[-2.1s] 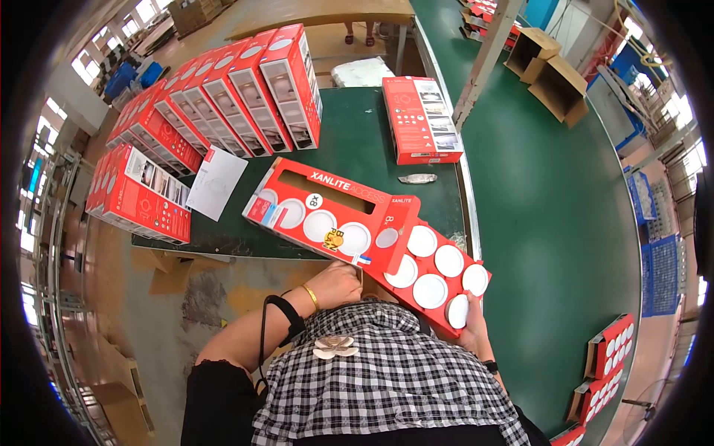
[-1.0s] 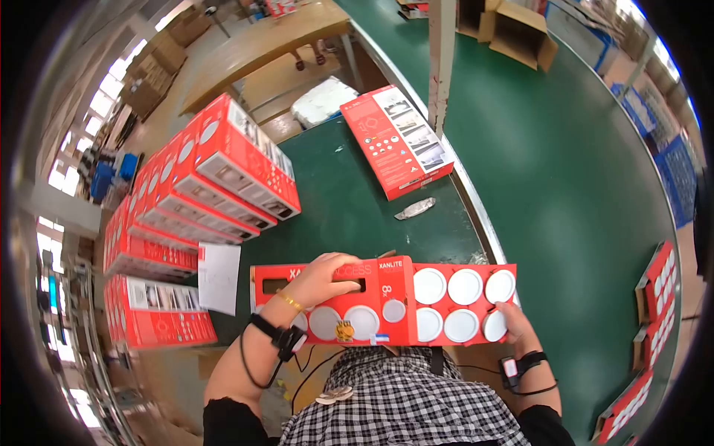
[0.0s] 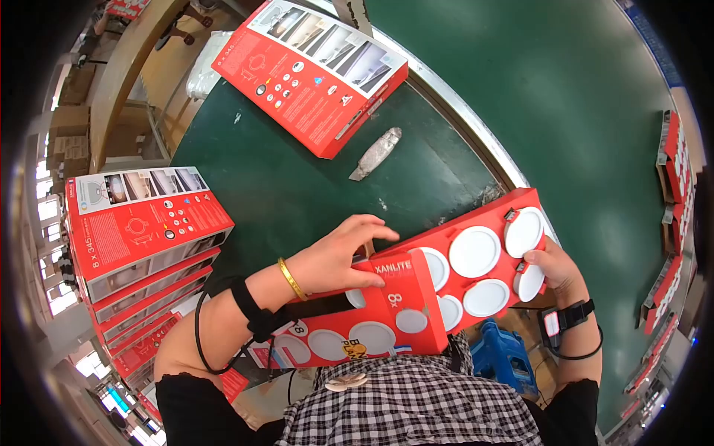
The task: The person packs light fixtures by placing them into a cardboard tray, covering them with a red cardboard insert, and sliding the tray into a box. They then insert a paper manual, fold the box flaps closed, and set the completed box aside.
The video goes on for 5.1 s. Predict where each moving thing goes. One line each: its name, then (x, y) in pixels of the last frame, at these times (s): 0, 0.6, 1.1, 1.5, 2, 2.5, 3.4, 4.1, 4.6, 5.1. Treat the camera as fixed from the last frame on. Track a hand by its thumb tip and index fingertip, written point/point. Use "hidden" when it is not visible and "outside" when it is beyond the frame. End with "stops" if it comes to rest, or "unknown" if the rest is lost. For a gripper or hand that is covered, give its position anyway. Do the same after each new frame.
red Xanlite product box: (346, 318) (338, 280) (331, 277) (315, 284) (307, 281) (302, 282) (316, 298) (316, 268) (325, 263) (310, 278)
red cardboard tray of round lights: (480, 265) (485, 269) (475, 269) (459, 288) (451, 286) (446, 289) (431, 299) (443, 320) (454, 305) (364, 415)
left hand: (377, 286)/(394, 236) (252, 318)/(232, 301) (449, 351)/(453, 317) (425, 348)/(411, 330) (411, 348)/(393, 330) (403, 352)/(382, 326) (414, 383)/(390, 350) (407, 369)/(389, 337) (422, 396)/(416, 370) outside
right hand: (524, 255)/(510, 231) (504, 266)/(495, 259) (498, 264)/(486, 262) (507, 263)/(526, 224) (491, 290)/(483, 272) (496, 294)/(487, 284) (456, 322)/(455, 263) (470, 343)/(459, 332) (481, 324)/(477, 320) (406, 434)/(409, 421)

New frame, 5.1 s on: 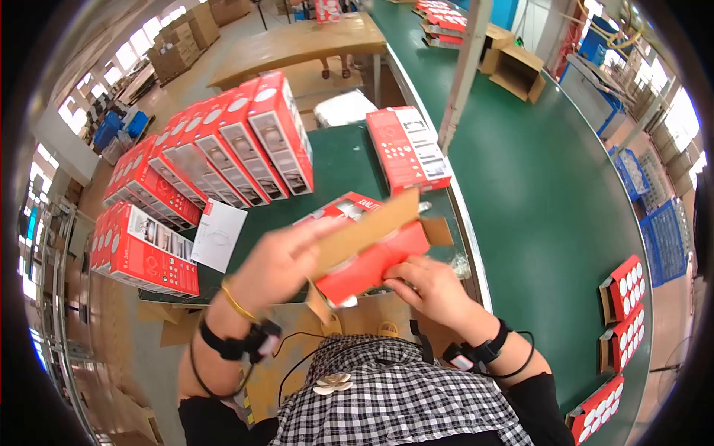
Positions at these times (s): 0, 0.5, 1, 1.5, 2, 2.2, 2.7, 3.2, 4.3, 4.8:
red Xanlite product box: (357, 229) (314, 204) (320, 198) (318, 217) (318, 217) (318, 217) (308, 202) (313, 202) (339, 220) (332, 194)
red cardboard tray of round lights: (374, 263) (256, 191) (254, 172) (221, 171) stops
white paper manual: (219, 234) (219, 234) (218, 233) (126, 203) (240, 90) (282, 85) (325, 118) (311, 136) (264, 145) (274, 193)
left hand: (315, 249)/(341, 217) (192, 160)/(198, 133) (205, 243)/(192, 229) (129, 230)/(122, 212) (220, 177)/(235, 144) (244, 175)/(263, 151) (256, 207)/(243, 193) (251, 211)/(253, 196) (249, 215)/(255, 202) (251, 213)/(253, 203)
right hand: (390, 287)/(397, 278) (291, 218)/(274, 200) (272, 198)/(267, 176) (145, 196)/(168, 181) (287, 56)/(269, 71) (335, 101)/(323, 102) (369, 92)/(360, 93) (363, 115)/(312, 88) (266, 99)/(243, 101) (271, 157)/(236, 141)

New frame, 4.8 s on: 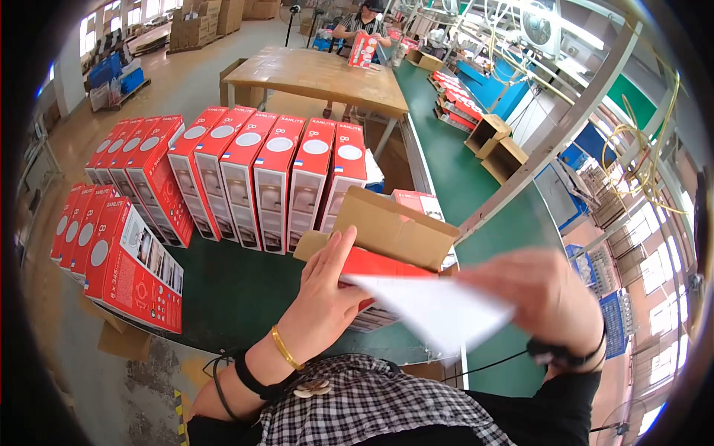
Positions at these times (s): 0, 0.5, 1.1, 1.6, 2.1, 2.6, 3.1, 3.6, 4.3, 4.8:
red Xanlite product box: (379, 273) (362, 280) (382, 278) (389, 288) (382, 272) (371, 275) (368, 252) (357, 257) (349, 258) (349, 262)
red cardboard tray of round lights: (385, 265) (385, 265) (385, 265) (385, 265) (385, 265) (385, 265) (393, 236) (389, 247) (391, 247) (404, 250)
white paper manual: (437, 308) (433, 341) (403, 279) (394, 280) (372, 288) (371, 279) hidden hidden hidden hidden
left hand: (359, 302)/(367, 294) (363, 313)/(354, 267) (358, 314)/(371, 302) (360, 309)/(370, 297) (364, 307)/(370, 297) (362, 302)/(373, 296) (365, 310)/(375, 303) (346, 285)/(322, 240) (335, 263)/(320, 220) (327, 243)/(332, 222)
right hand: (499, 303)/(469, 275) (493, 353)/(472, 338) (464, 272)/(436, 263) (440, 289)/(423, 274) (421, 303)/(424, 300) (412, 305)/(420, 298) (412, 277)/(408, 266) (414, 271)/(408, 240) (422, 245)/(426, 238) (422, 221)/(419, 217)

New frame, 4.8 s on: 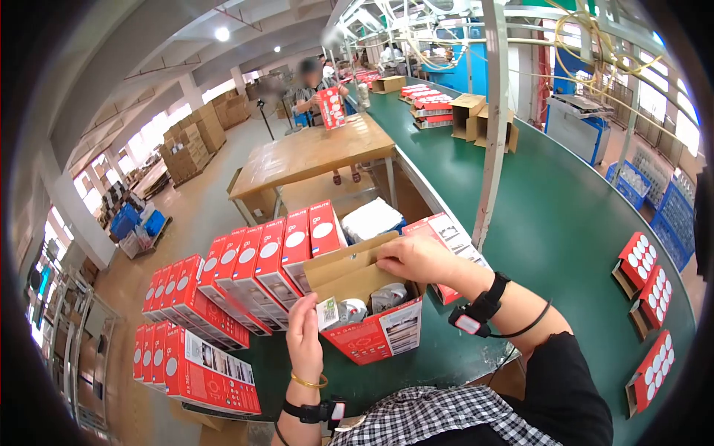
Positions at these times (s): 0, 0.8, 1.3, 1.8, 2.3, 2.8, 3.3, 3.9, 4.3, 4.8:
red Xanlite product box: (370, 314) (375, 318) (378, 321) (379, 319) (380, 320) (385, 317) (386, 318) (391, 318) (397, 308) (438, 243)
red Xanlite product box: (327, 231) (327, 231) (327, 231) (327, 231) (327, 231) (327, 231) (327, 231) (327, 231) (327, 231) (342, 253)
left hand: (314, 313)/(314, 296) (329, 304)/(333, 291) (340, 321)/(344, 304) (340, 316)/(343, 298) (345, 330)/(347, 308) (344, 329)/(345, 308) (346, 329)/(347, 310) (364, 319)/(344, 304) (368, 279)/(356, 267) (339, 249)/(320, 234)
right hand: (381, 265)/(382, 261) (401, 284)/(390, 266) (406, 300)/(396, 276) (407, 302)/(395, 283) (407, 314)/(390, 295) (388, 328)/(371, 316) (383, 320)/(376, 312) (400, 311)/(403, 263) (448, 331)/(448, 300) (467, 232)/(465, 238)

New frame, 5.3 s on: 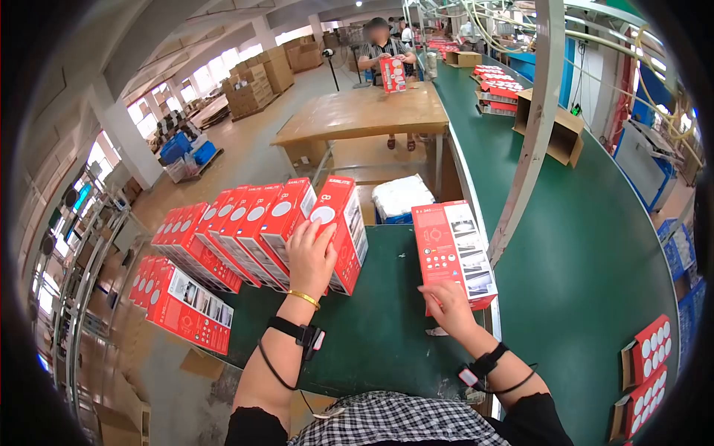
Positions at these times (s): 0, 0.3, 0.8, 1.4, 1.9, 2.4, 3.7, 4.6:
red Xanlite product box: (339, 232) (343, 295) (313, 360) (307, 373) (307, 371) (309, 369) (316, 388) (331, 391)
cardboard tray of lights with white sheet: hidden hidden hidden hidden hidden (272, 366) (356, 393) (364, 388)
left hand: (329, 246)/(330, 225) (297, 307)/(306, 285) (276, 367)/(273, 363) (266, 391)/(263, 392) (271, 393)/(265, 394) (267, 375)/(262, 377) (336, 395)/(338, 395) (348, 391)/(352, 391)
right hand: (427, 299)/(424, 289) (376, 269)/(368, 235) (305, 377)/(303, 332) (294, 399)/(282, 360) (296, 395)/(291, 354) (279, 375)/(289, 343) (367, 375)/(364, 353) (375, 426)/(378, 420)

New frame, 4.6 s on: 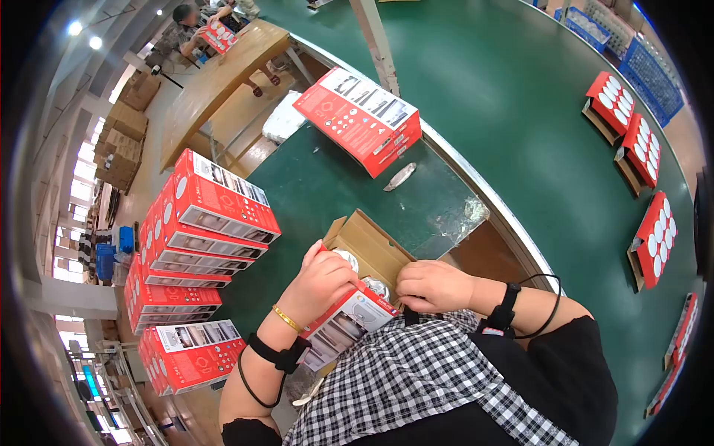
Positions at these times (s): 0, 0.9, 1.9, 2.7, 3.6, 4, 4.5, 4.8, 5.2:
red Xanlite product box: (346, 307) (338, 304) (326, 268) (333, 271) (306, 273) (303, 279) (303, 279) (303, 279) hidden
cardboard tray of lights with white sheet: (363, 273) (404, 249) hidden (446, 228) (445, 237) (436, 243) (339, 248) (308, 268) (280, 286)
left hand: (352, 288)/(353, 284) (364, 274)/(363, 266) (283, 315)/(295, 315) (262, 310)/(270, 307) (269, 329)/(256, 313) (385, 278)/(382, 271) (328, 275)/(307, 268) unknown
right hand: (406, 302)/(404, 295) (430, 227)/(434, 226) (289, 273)/(278, 257) (495, 217)/(491, 208) (496, 217)/(493, 209) (498, 214)/(492, 205) (382, 207)/(378, 199) unknown

